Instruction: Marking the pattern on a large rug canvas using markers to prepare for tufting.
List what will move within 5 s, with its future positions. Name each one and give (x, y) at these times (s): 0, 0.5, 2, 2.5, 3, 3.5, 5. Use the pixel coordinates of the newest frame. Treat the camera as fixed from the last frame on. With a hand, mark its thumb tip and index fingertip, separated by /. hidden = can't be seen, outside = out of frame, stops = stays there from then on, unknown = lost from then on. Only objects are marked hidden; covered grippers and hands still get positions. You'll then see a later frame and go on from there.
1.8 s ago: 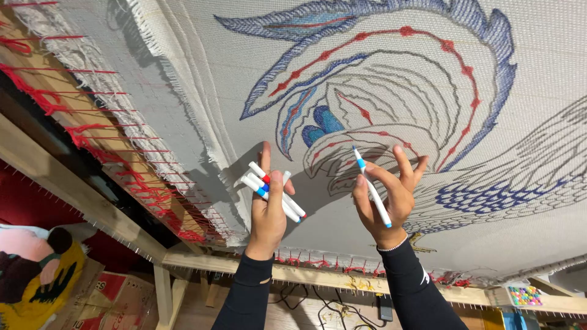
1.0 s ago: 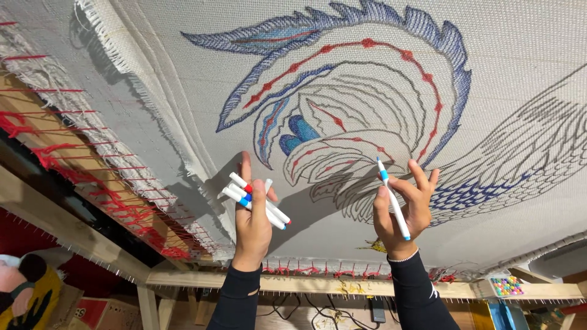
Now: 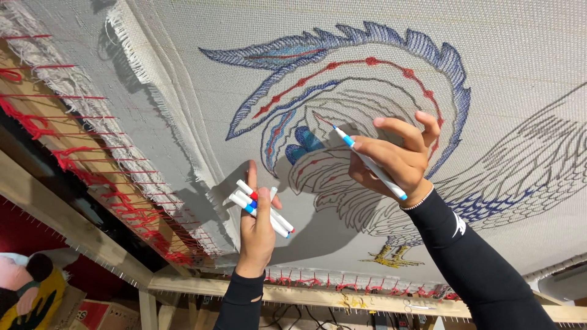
white marker with light blue band: (371, 163) (361, 160) (358, 161) (360, 161) (368, 168) (369, 169) (378, 179)
right hand: (358, 149)/(357, 144) (350, 151)/(347, 147) (346, 155)/(346, 146) (346, 156)/(348, 146) (358, 160)/(357, 153) (360, 164)/(357, 155) (355, 174)/(361, 160)

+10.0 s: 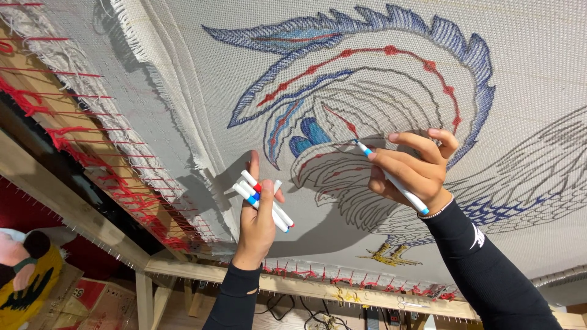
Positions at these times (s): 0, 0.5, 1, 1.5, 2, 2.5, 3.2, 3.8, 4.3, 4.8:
white marker with light blue band: (392, 177) (392, 177) (389, 175) (382, 172) (380, 169) (375, 163) (366, 156) (371, 149) (402, 174) (398, 176)
bunch of white markers: (262, 200) (263, 200) (262, 200) (264, 199) (262, 200) (262, 200) (260, 200) (259, 201) (272, 202) (275, 200)
left hand: (265, 185)/(252, 155) (265, 184)/(253, 156) (265, 185)/(254, 156) (267, 184)/(253, 155) (265, 184)/(252, 155) (265, 184)/(253, 155) (264, 183)/(251, 154) (263, 184)/(252, 155) (277, 187)/(256, 156) (283, 186)/(263, 157)
right hand: (366, 171)/(375, 158) (365, 170)/(374, 158) (366, 167)/(372, 154) (364, 161)/(365, 152) (362, 159)/(362, 149) (359, 150)/(358, 141) (353, 141)/(349, 133) (355, 134)/(353, 126) (375, 171)/(388, 153) (371, 170)/(385, 158)

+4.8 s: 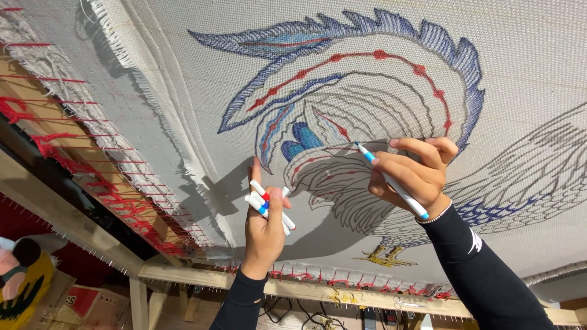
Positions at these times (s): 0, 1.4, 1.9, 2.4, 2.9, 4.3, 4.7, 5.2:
white marker with light blue band: (392, 181) (386, 174) (383, 171) (376, 168) (367, 163) (355, 157) (359, 159) (362, 162)
right hand: (365, 175)/(378, 162) (371, 160)/(373, 155) (367, 154)/(369, 150) (361, 152)/(362, 149) (351, 148)/(354, 142) (340, 143)/(340, 137) (342, 146)/(343, 141) (344, 151)/(348, 144)

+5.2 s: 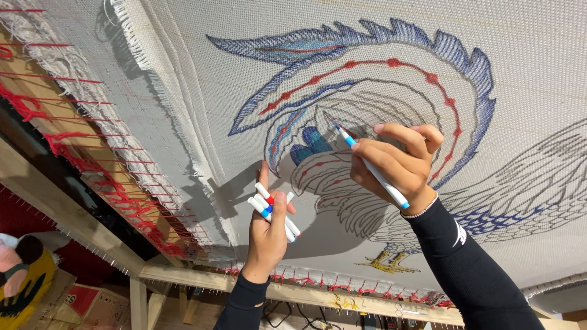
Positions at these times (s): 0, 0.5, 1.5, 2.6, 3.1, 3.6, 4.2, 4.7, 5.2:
white marker with light blue band: (372, 166) (375, 170) (377, 171) (379, 174) (379, 177) (381, 178) stops
left hand: (279, 197)/(261, 165) (279, 197)/(262, 166) (281, 195)/(278, 173) (280, 198)/(283, 181) (280, 196)/(273, 171) (280, 196)/(268, 169) stops
right hand: (354, 155)/(359, 149) (351, 162)/(360, 150) (356, 160)/(363, 152) (352, 166)/(363, 155) (351, 169)/(364, 156) (357, 165)/(367, 159) (354, 171)/(367, 161) (356, 172)/(369, 161) (360, 168)/(371, 160)

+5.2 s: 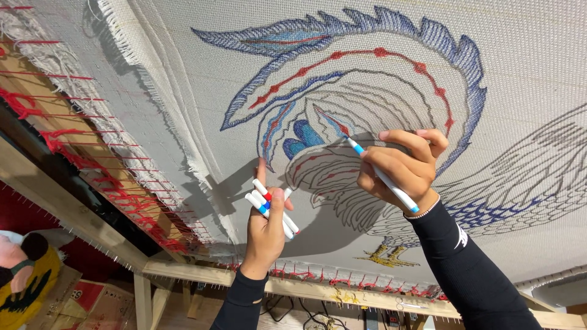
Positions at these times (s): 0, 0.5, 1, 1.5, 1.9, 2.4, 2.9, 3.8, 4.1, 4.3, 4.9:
white marker with light blue band: (382, 174) (384, 174) (387, 178) (391, 178) (394, 159) (368, 152) (369, 152) (379, 160) (380, 160) (381, 162) (384, 163)
left hand: (278, 194)/(265, 165) (278, 193)/(263, 164) (278, 193)/(265, 165) (278, 193)/(277, 170) (278, 193)/(265, 166) (278, 194)/(266, 166) (278, 193)/(281, 176) (278, 192)/(277, 170) (278, 193)/(262, 163) (277, 193)/(268, 167) (277, 193)/(260, 163)
right hand: (357, 163)/(368, 155) (362, 162)/(370, 155) (366, 165)/(373, 161) (365, 167)/(375, 159) (372, 144)/(376, 135) (344, 146)/(352, 133) (343, 149)/(354, 136) (350, 152)/(361, 141) (353, 155)/(363, 140) (356, 150)/(365, 142) (354, 156)/(368, 144)

